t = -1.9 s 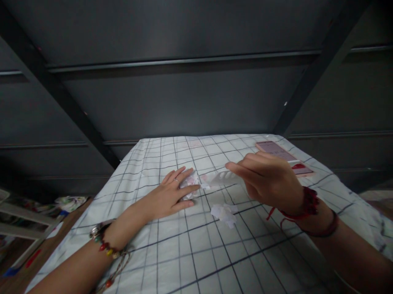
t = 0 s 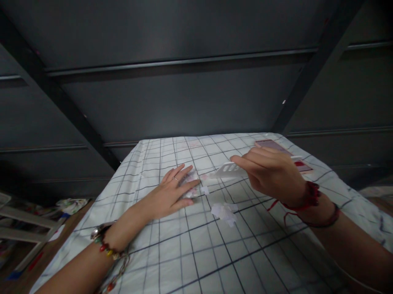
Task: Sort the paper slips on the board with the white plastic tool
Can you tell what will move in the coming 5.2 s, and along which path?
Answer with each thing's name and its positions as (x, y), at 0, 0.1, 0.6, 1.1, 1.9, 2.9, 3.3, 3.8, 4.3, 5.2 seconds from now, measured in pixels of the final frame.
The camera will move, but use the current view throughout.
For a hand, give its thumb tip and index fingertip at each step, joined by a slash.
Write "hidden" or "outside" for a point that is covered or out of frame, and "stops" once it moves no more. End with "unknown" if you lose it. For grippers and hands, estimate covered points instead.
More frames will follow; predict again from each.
white plastic tool: (226, 171) (226, 171) (224, 181) (217, 175) (215, 176) (211, 175) (210, 179) (215, 173) (213, 177) (220, 169)
small white paper slip: (206, 189) (206, 189) (211, 199) hidden hidden hidden hidden hidden hidden hidden
left hand: (195, 205)/(201, 184) (195, 203)/(200, 183) (195, 203)/(200, 184) (193, 199)/(194, 177) (193, 200)/(195, 180) (191, 192)/(189, 172) (191, 192)/(189, 173) (193, 197)/(195, 178) stops
right hand: (249, 163)/(235, 165) (248, 165)/(232, 165) (246, 173)/(230, 175) (240, 172)/(225, 172) (238, 171)/(225, 173) (227, 170)/(216, 169) (223, 176)/(215, 177) (236, 167)/(224, 171) (232, 173)/(219, 174) (245, 165)/(228, 165)

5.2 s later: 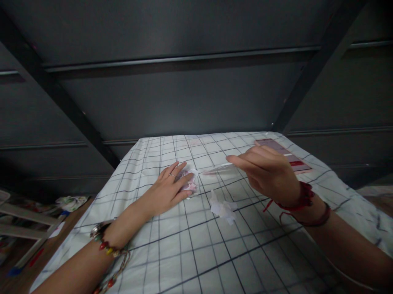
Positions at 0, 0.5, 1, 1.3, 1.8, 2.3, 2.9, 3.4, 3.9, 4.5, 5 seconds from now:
white plastic tool: (220, 167) (212, 169) (214, 167) (212, 168) (210, 169) (215, 175) (218, 172) (224, 175) (226, 176) (228, 187) (217, 184)
small white paper slip: hidden hidden hidden hidden hidden (199, 184) (201, 181) (206, 186) (210, 197) (213, 207) hidden
left hand: (192, 192)/(193, 176) (187, 185)/(190, 174) (187, 187)/(191, 175) (188, 187)/(191, 175) (190, 188)/(192, 175) (194, 194)/(200, 183) (193, 194)/(196, 182) (193, 195)/(196, 183) (195, 200)/(198, 183) (196, 215)/(201, 187) (188, 204)/(191, 175)
right hand: (246, 163)/(228, 163) (235, 165)/(219, 166) (235, 163)/(221, 163) (235, 164)/(220, 164) (231, 164)/(217, 164) (240, 167)/(223, 171) (241, 165)/(226, 168) (244, 166)/(228, 170) (248, 167)/(232, 169) (244, 173)/(230, 177) (237, 175)/(222, 179)

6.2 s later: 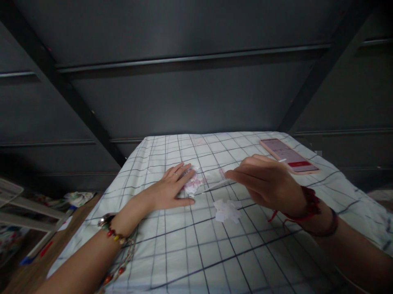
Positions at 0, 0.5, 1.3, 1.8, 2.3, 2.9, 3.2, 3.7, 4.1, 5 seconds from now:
white plastic tool: (221, 181) (232, 185) (235, 183) (229, 175) (227, 173) (224, 180) (227, 171) (224, 171) (219, 176) (225, 180)
left hand: (194, 204)/(196, 173) (194, 205)/(197, 174) (205, 220)/(215, 206) (201, 204)/(207, 191) (199, 195)/(203, 185) (196, 190)/(201, 181) stops
right hand: (244, 175)/(229, 180) (252, 173)/(236, 179) (254, 171)/(242, 175) (249, 168)/(235, 169) (250, 168)/(235, 170) (245, 172)/(231, 175) (250, 167)/(234, 168) (245, 166)/(231, 167) (240, 172)/(227, 175) (244, 175)/(229, 178)

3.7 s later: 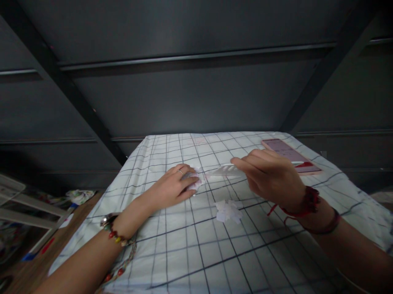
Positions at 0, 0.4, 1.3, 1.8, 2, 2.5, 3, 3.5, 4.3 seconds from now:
white plastic tool: (226, 171) (220, 175) (227, 180) (219, 179) (219, 180) (221, 180) (220, 179) (219, 180) (224, 176)
left hand: (196, 190)/(202, 181) (196, 191)/(202, 181) (196, 193)/(201, 182) (197, 192)/(203, 182) (197, 192)/(202, 182) (197, 192)/(201, 182) (197, 193)/(201, 181) (197, 192)/(202, 181) (200, 197)/(208, 187)
right hand: (247, 166)/(233, 167) (242, 172)/(229, 175) (246, 175)/(231, 178) (238, 177)/(225, 177) (237, 176)/(224, 177) (241, 175)/(228, 178) (238, 177)/(226, 177) (237, 177)/(223, 178) (247, 171)/(231, 174)

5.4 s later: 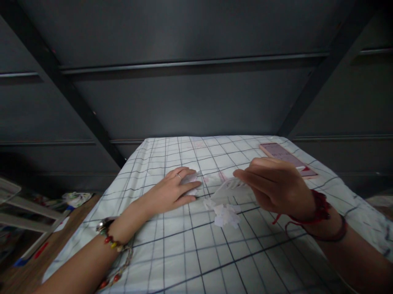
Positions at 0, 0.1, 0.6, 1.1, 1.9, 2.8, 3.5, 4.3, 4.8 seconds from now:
white plastic tool: (230, 187) (227, 182) (217, 187) (215, 184) (211, 192) (212, 189) (213, 190) (219, 191) (228, 191)
small white paper slip: hidden hidden (191, 195) (191, 195) (192, 196) (192, 195) (194, 196) (200, 200) (206, 201)
left hand: (198, 199)/(202, 185) (196, 197)/(201, 184) (189, 188)/(193, 173) (190, 191)/(197, 182) (189, 192)/(195, 184) (189, 189)/(195, 182) (190, 191)/(195, 183) (193, 207)/(198, 177) (199, 210)/(207, 188)
right hand: (250, 178)/(234, 181) (249, 177)/(232, 181) (239, 184)/(225, 185) (237, 181)/(221, 183) (233, 189)/(219, 189) (231, 186)/(218, 185) (232, 187)/(220, 186) (239, 186)/(224, 188) (251, 182)/(235, 185)

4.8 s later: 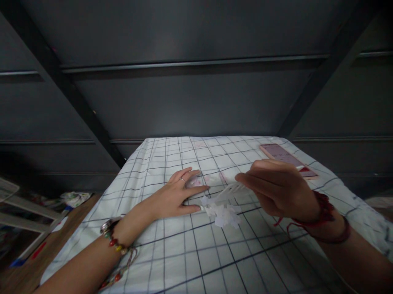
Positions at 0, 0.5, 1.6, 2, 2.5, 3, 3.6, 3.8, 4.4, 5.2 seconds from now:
white plastic tool: (230, 191) (230, 191) (235, 186) (235, 186) (236, 185) (238, 183) (237, 182) (241, 187) (225, 184) (221, 190)
small white paper slip: (208, 201) (212, 203) (216, 200) (217, 199) (217, 199) (219, 198) (220, 199) hidden hidden hidden
left hand: (200, 210)/(208, 188) (200, 210)/(208, 198) (196, 209)/(205, 198) (200, 214)/(207, 202) (196, 210)/(204, 196) (204, 226)/(214, 205) (201, 219)/(209, 201) (197, 203)/(199, 195) (194, 200)/(201, 176) (192, 185)/(193, 166)
right hand: (253, 182)/(237, 185) (252, 183)/(236, 185) (258, 177)/(244, 180) (257, 176)/(245, 179) (257, 175)/(245, 178) (259, 173)/(245, 175) (258, 173)/(248, 177) (260, 174)/(250, 178) (251, 182)/(232, 183) (245, 188)/(227, 186)

